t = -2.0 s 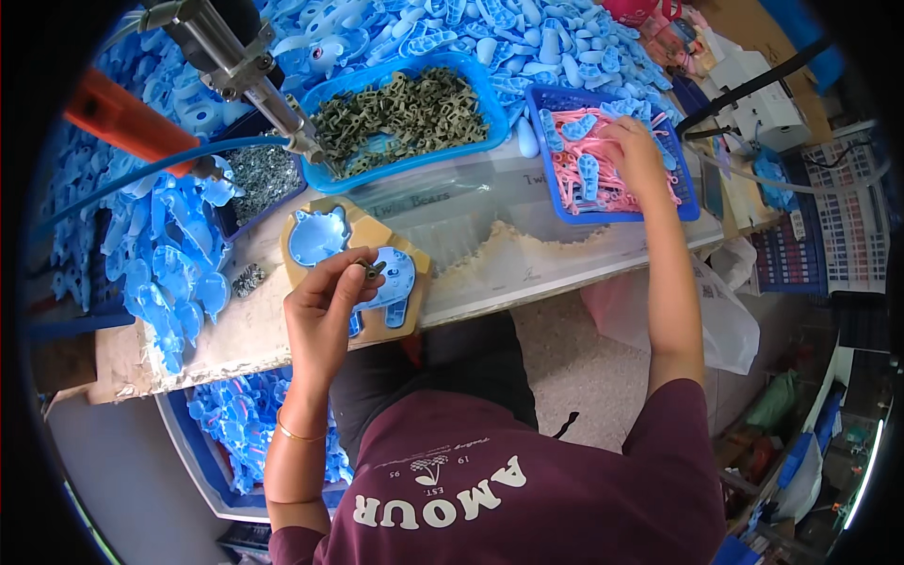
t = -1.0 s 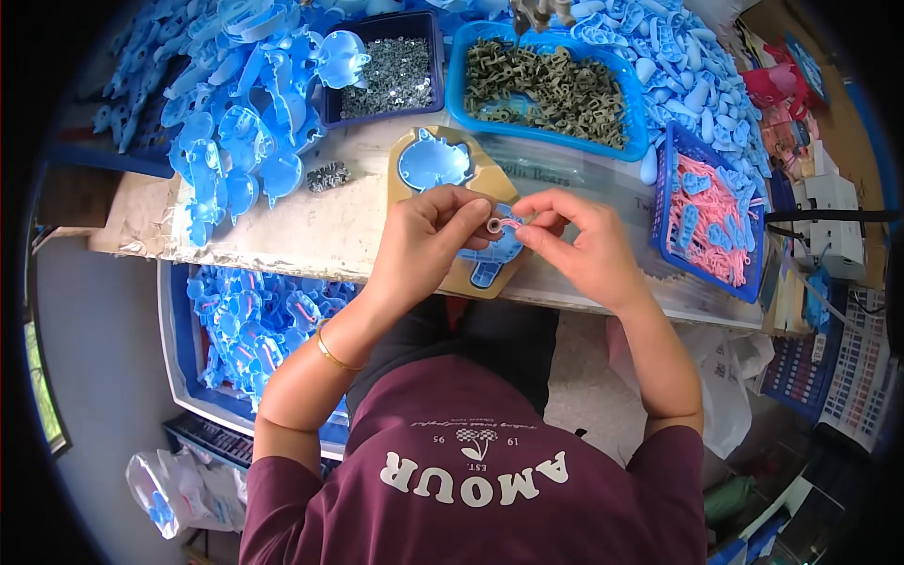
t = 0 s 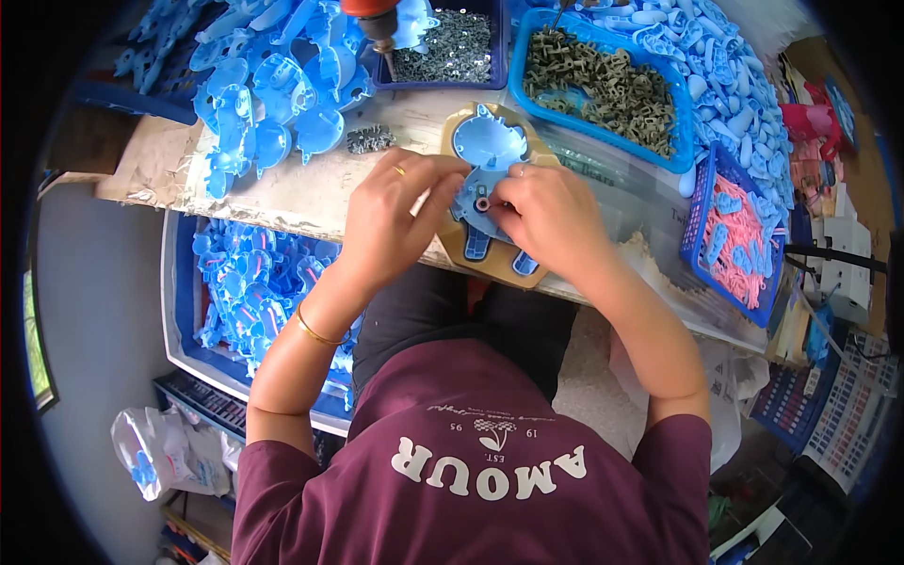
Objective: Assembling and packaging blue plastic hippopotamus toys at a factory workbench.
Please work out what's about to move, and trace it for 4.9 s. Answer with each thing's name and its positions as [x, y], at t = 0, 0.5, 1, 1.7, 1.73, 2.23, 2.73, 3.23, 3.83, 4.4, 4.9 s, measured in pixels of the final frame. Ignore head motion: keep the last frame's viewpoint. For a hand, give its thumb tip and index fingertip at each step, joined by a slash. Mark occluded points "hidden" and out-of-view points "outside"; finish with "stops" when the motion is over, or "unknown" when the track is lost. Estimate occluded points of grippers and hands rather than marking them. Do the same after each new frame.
pink plastic link rod: [490, 205] [512, 213] [511, 209] [538, 221] stops
orange electric screwdriver: [370, 7] hidden hidden outside outside outside [643, 55] [652, 72] [658, 102] [649, 110] [565, 30]
left hand: [453, 183]/[456, 168] [478, 245]/[489, 215] [471, 237]/[486, 206] [471, 58]/[477, 52] [470, 57]/[475, 54] [467, 58]/[477, 52] [538, 204]/[531, 183] [547, 224]/[543, 199] [530, 252]/[542, 207] [523, 246]/[532, 218] [519, 245]/[531, 217]
right hand: [495, 209]/[504, 205] [540, 225]/[545, 220] [521, 220]/[521, 197] outside outside [562, 4]/outside [571, 86]/[546, 37] [588, 101]/[561, 53] [568, 142]/[573, 100] [561, 145]/[570, 118] [523, 53]/outside

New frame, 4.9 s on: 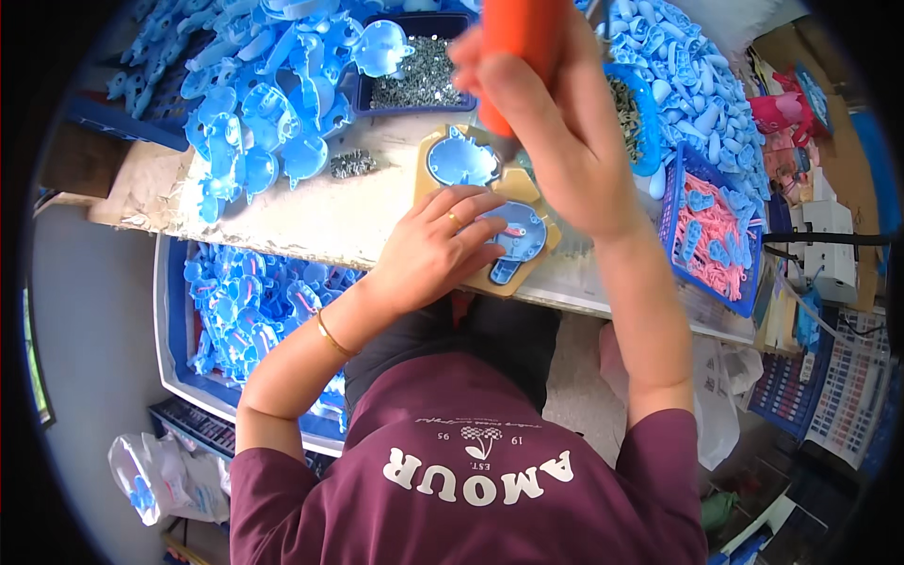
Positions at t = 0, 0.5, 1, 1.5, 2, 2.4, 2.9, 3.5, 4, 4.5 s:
blue hippo body shell: [484, 205] [484, 205] [484, 205] [484, 205] [484, 205] [431, 252] hidden hidden hidden hidden
pink plastic link rod: [511, 230] [511, 230] [511, 230] [511, 230] [511, 230] [439, 266] hidden hidden hidden hidden
orange electric screwdriver: [520, 49] outside stops
black and silver pneumatic screwdriver: [566, 50] [566, 50] [588, 84] [567, 98] [557, 69] [568, 51] stops
blue hippo leg piece: hidden hidden hidden hidden hidden hidden hidden [562, 200] [515, 243] [512, 244]
blue hippo leg piece: [503, 270] [503, 270] [503, 270] [503, 270] [503, 270] [427, 331] hidden hidden hidden hidden
left hand: [494, 255]/[504, 227] [464, 258]/[472, 221] [473, 263]/[484, 221] [472, 259]/[484, 222] [471, 256]/[478, 223] [376, 305]/[362, 288] [301, 330]/[295, 274] [527, 231]/[567, 207] [486, 281]/[511, 254] [488, 285]/[505, 266]

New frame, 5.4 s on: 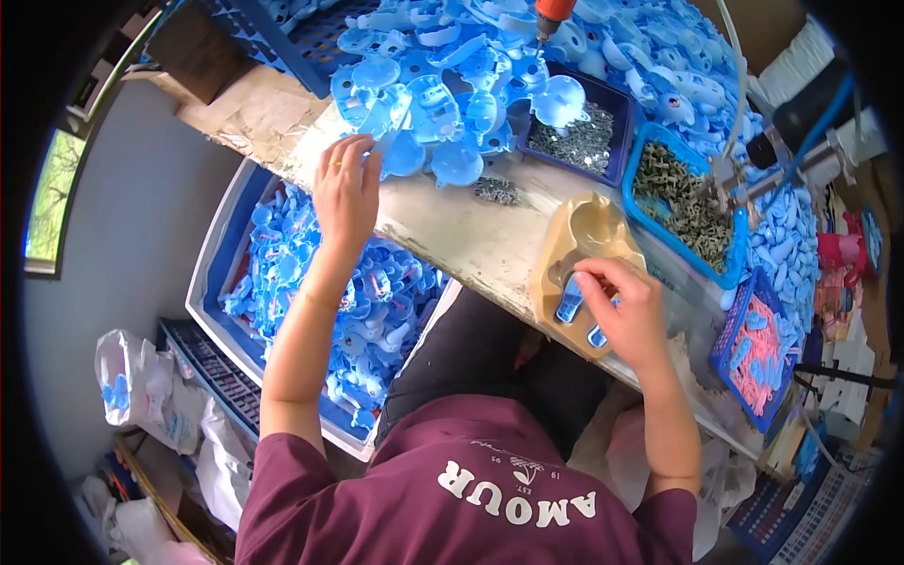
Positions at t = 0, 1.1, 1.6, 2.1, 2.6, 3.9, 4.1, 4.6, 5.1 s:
blue hippo body shell: [376, 141] [591, 267] stops
pink plastic link rod: hidden hidden hidden hidden hidden [647, 297] [639, 302] [626, 310] [587, 286]
small olive plastic crank: hidden hidden hidden [700, 221] [644, 294] [623, 284] [624, 286] [613, 294] [583, 274]
left hand: [377, 155]/[368, 142] [579, 324]/[607, 267] [590, 314]/[608, 264] [589, 313]/[608, 263] [644, 297]/[650, 281] [626, 269]/[620, 276] [624, 267]/[618, 274] [615, 277]/[610, 286] [582, 227]/[582, 215]
right hand: [578, 278]/[582, 268] [610, 332]/[637, 282] [624, 327]/[632, 293] [701, 225]/[700, 216] [648, 312]/[649, 299] [649, 303]/[661, 307] [639, 312]/[653, 323] [628, 317]/[636, 302] [589, 292]/[595, 286]

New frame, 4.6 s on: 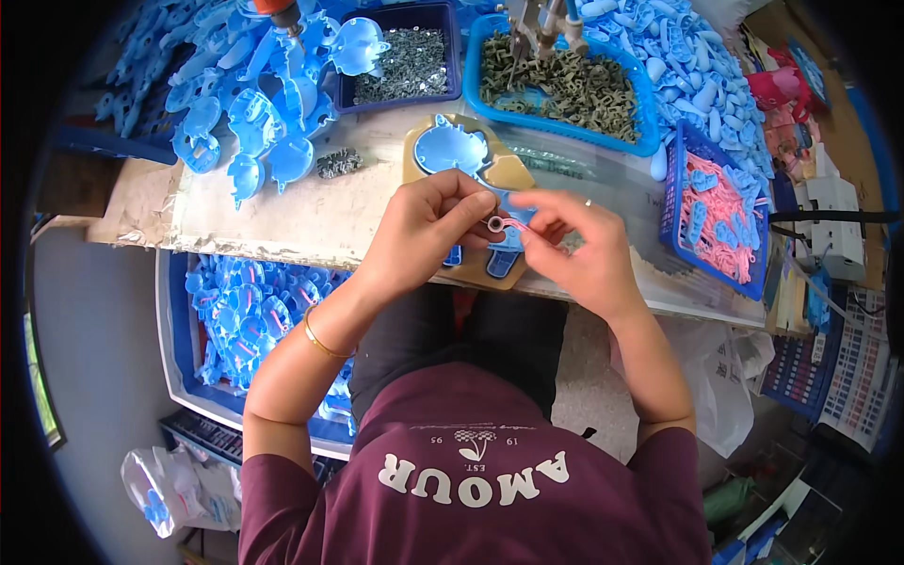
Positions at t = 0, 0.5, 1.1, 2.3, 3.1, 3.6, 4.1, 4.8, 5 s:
pink plastic link rod: [518, 226] [469, 217] [462, 209] [463, 209] [483, 186] [488, 251] [500, 232] [499, 286] [653, 300]
small olive plastic crank: [496, 215] [458, 206] [452, 199] [457, 201] [474, 179] [477, 238] hidden hidden hidden
blue hippo leg piece: [452, 256] [452, 256] [452, 256] [452, 256] [452, 256] [453, 247] [454, 241] [494, 284] [641, 254]
left hand: [487, 196]/[492, 207] [421, 160]/[423, 146] [425, 211]/[433, 198] [458, 268]/[449, 193] [459, 267]/[445, 196] [449, 272]/[454, 254] [439, 281]/[453, 266] [466, 324]/[487, 314] [502, 319]/[526, 285]
right hand: [524, 233]/[526, 214] [474, 222]/[477, 214] [469, 210]/[477, 204] [472, 212]/[477, 203] [493, 197]/[496, 188] [504, 257]/[494, 245] [510, 239]/[507, 225] [507, 303]/[505, 293] [649, 267]/[643, 253]

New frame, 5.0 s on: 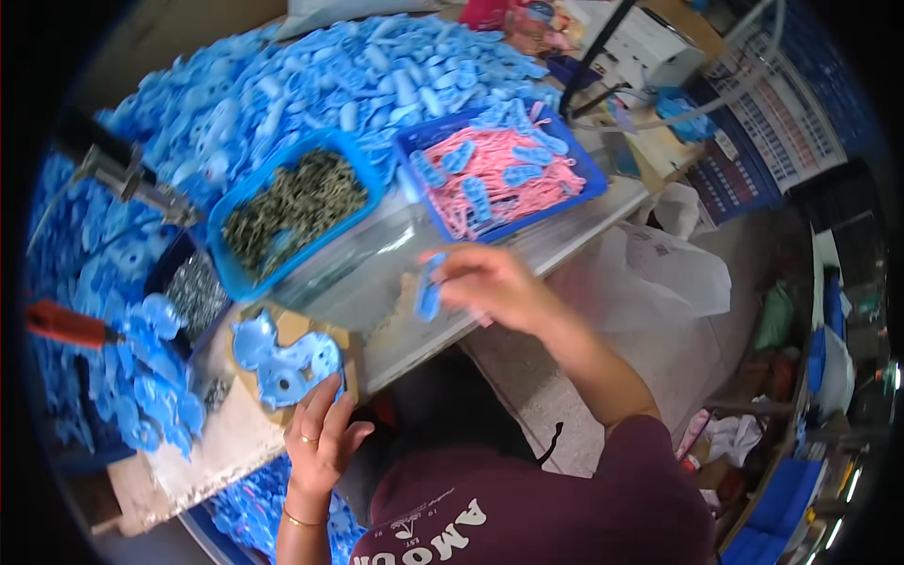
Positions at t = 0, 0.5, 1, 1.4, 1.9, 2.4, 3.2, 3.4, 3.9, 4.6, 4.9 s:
pink plastic link rod: [475, 309] [717, 135] [624, 224] [505, 218] [509, 235] [505, 240] [505, 243] [505, 242] [455, 213] [321, 383] [322, 395]
small olive plastic crank: hidden hidden hidden [476, 206] [487, 222] [486, 227] hidden hidden hidden [314, 378] [313, 381]
blue hippo leg piece: hidden hidden hidden hidden hidden hidden hidden hidden [422, 211] [260, 415] [303, 421]
left hand: [373, 422]/[351, 397] [400, 387]/[400, 357] [384, 328]/[385, 303] [374, 180]/[372, 166] [404, 103]/[413, 69] [396, 139]/[404, 120] [496, 117]/[492, 92] [487, 106]/[477, 96] [416, 217]/[408, 194] [267, 431]/[253, 416] [307, 442]/[303, 426]
right hand: [443, 291]/[435, 283] [716, 117]/[710, 122] [608, 203]/[600, 199] [487, 214]/[484, 206] [496, 231]/[494, 224] [493, 235]/[491, 227] [492, 237]/[492, 227] [493, 237]/[493, 227] [453, 203]/[443, 194] [332, 387]/[326, 375] [330, 392]/[321, 385]

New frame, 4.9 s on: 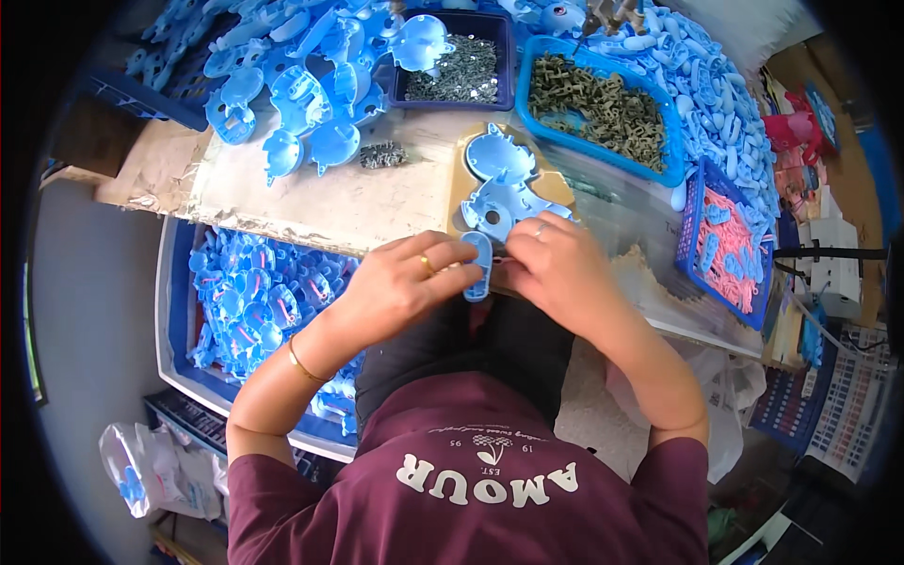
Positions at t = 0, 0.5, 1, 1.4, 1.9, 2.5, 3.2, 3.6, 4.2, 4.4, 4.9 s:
pink plastic link rod: [504, 260] [517, 256] [590, 225] [561, 238] [560, 220] [504, 218] [502, 222] [515, 228] [517, 226] [519, 222] hidden
small olive plastic crank: [524, 245] [515, 248] [594, 214] [558, 226] [532, 198] [493, 206] [493, 207] hidden hidden hidden hidden
left hand: [443, 284]/[472, 270] [461, 269]/[488, 247] [512, 255]/[520, 192] [538, 235]/[540, 211] [524, 201]/[520, 201] [465, 195]/[470, 186] [474, 231]/[487, 209] [481, 252]/[495, 223] [484, 252]/[493, 225] [485, 251]/[496, 222] [489, 246]/[497, 215]
right hand: [515, 265]/[515, 252] [524, 262]/[528, 250] [582, 239]/[584, 230] [557, 247]/[567, 242] [541, 217]/[546, 199] [508, 226]/[510, 216] [510, 232]/[514, 222] [538, 249]/[545, 238] [541, 237]/[551, 239] [543, 233]/[554, 236] [470, 110]/[505, 43]

